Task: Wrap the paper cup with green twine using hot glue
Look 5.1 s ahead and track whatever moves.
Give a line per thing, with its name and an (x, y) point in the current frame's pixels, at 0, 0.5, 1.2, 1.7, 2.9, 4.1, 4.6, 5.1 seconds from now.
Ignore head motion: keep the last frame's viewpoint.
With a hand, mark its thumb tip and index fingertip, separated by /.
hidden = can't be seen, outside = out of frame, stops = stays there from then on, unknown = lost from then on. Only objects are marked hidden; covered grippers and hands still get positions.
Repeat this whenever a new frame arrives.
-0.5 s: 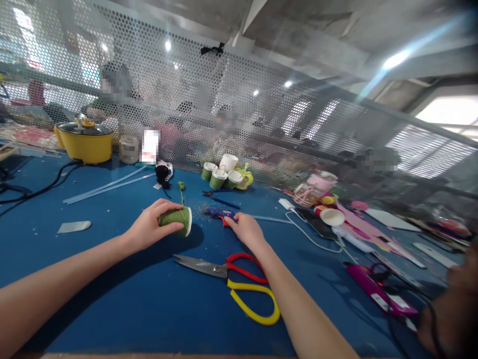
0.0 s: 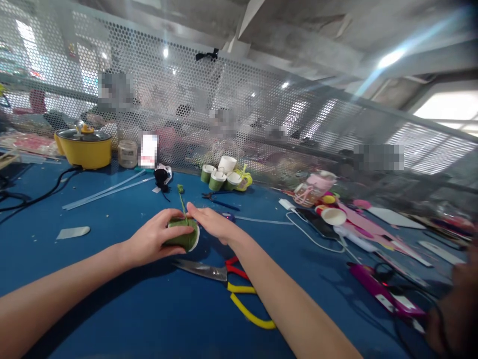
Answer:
twine-wrapped paper cup: (183, 234) (181, 235) (184, 244) (183, 243) (181, 238) (180, 223) (183, 233) (188, 233)
left hand: (183, 248)/(193, 231) (185, 236)/(188, 218) (188, 245)/(192, 227) (186, 250)/(193, 226) (185, 237)/(189, 220) (183, 234)/(185, 208) (184, 246)/(191, 216) (189, 244)/(196, 211)
right hand: (185, 206)/(181, 223) (197, 200)/(200, 205) (197, 202)/(200, 211) (193, 212)/(197, 220) (186, 212)/(195, 222) (201, 207)/(199, 216) (192, 216)/(198, 221) (193, 200)/(196, 199)

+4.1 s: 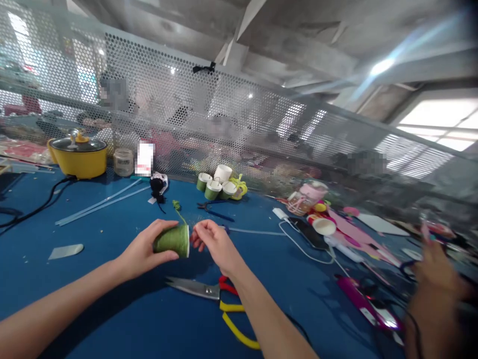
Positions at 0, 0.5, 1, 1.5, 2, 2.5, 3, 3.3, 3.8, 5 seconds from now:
twine-wrapped paper cup: (173, 240) (177, 251) (181, 251) (181, 243) (172, 235) stops
blue hot glue gun: (226, 230) (226, 230) (226, 230) (226, 230) (219, 229) (216, 228) (222, 217) (222, 233) (218, 241) (219, 240)
left hand: (176, 252)/(179, 225) (177, 263)/(184, 233) (182, 263)/(189, 228) (183, 254)/(189, 232) (175, 244)/(178, 223) (175, 248)/(179, 226) (173, 241)/(175, 223) (172, 241)/(174, 223) (173, 243)/(175, 224) (171, 245)/(178, 227)
right hand: (195, 226)/(192, 233) (186, 232)/(192, 237) (187, 215)/(190, 214) (202, 208)/(199, 210) (223, 244)/(225, 240) (219, 233)/(223, 241) (216, 230)/(214, 236) (213, 244)/(213, 251) (213, 255)/(209, 252) (217, 246)/(210, 250)

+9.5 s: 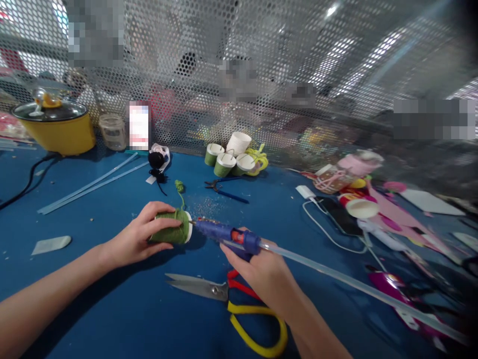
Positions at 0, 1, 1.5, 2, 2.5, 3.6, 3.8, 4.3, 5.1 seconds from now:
blue hot glue gun: (232, 236) (228, 231) (230, 232) (234, 237) (232, 241) (233, 235) (231, 232) (230, 225) (233, 212)
left hand: (170, 241)/(181, 224) (171, 245)/(184, 234) (171, 246)/(185, 234) (171, 241)/(179, 222) (173, 238)/(177, 214) (173, 244)/(180, 221) (173, 246)/(182, 224) (174, 249)/(184, 229) (170, 234)/(174, 212)
right hand: (228, 240)/(221, 244) (223, 236)/(222, 237) (223, 238)/(224, 237) (228, 244)/(222, 245) (226, 245)/(220, 251) (226, 241)/(221, 244) (224, 238)/(222, 237) (221, 236)/(222, 238) (231, 213)/(241, 222)

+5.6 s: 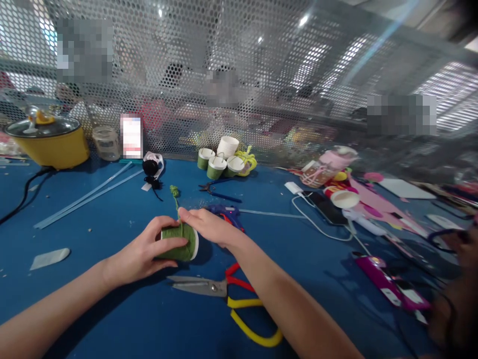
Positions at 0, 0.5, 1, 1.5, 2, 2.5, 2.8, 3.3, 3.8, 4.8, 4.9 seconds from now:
twine-wrapped paper cup: (178, 242) (177, 245) (176, 250) (178, 248) (179, 245) (175, 240) (172, 233) (171, 226) (171, 231) (180, 244) (180, 245)
green twine: (175, 192) (176, 194) (180, 193) (180, 194) (180, 194) (179, 194) (178, 193) (173, 197) (174, 200) stops
left hand: (175, 259)/(187, 242) (179, 259)/(183, 226) (180, 262)/(183, 232) (180, 267)/(184, 232) (178, 266)/(184, 232) (177, 256)/(178, 224) (175, 243)/(173, 217) (175, 234)/(171, 212) (167, 219)/(174, 215) (182, 255)/(184, 227) (181, 256)/(185, 228)
right hand: (176, 211)/(177, 229) (192, 202)/(191, 208) (198, 196)/(199, 201) (193, 204)/(193, 211) (188, 212)/(190, 219) (186, 217)/(188, 222) (188, 214)/(188, 221) (188, 228)/(186, 234) (190, 236)/(188, 243) (200, 216)/(195, 220) (199, 214)/(190, 219)

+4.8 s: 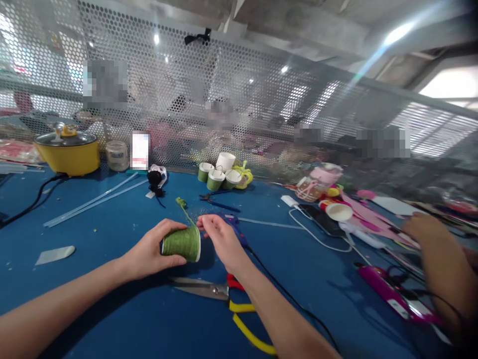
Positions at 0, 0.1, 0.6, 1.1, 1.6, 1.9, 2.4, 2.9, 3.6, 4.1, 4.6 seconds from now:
twine-wrapped paper cup: (182, 244) (182, 245) (181, 249) (184, 256) (179, 239) (178, 237) (176, 234) (173, 231) (174, 232) (174, 233) (178, 236)
blue hot glue gun: (230, 221) (230, 221) (229, 221) (228, 220) (227, 220) (228, 213) (238, 216) (233, 238) (228, 242) (230, 243) (232, 240)
green twine: (181, 203) (181, 203) (181, 217) (177, 213) stops
left hand: (184, 256)/(187, 228) (184, 256)/(188, 229) (184, 256)/(179, 234) (185, 265)/(193, 235) (182, 251)/(186, 223) (181, 248)/(185, 221) (180, 243)/(181, 219) (177, 239)/(178, 217) (178, 242)/(179, 219) (177, 244)/(182, 220) (176, 248)/(185, 227)
right hand: (202, 217)/(197, 223) (201, 214)/(192, 222) (180, 190)/(171, 210) (186, 198)/(182, 211) (232, 234)/(233, 233) (235, 229)/(231, 224) (230, 228)/(226, 236) (226, 253)/(220, 250) (224, 246)/(219, 249) (226, 248)/(221, 250) (230, 246)/(223, 247)

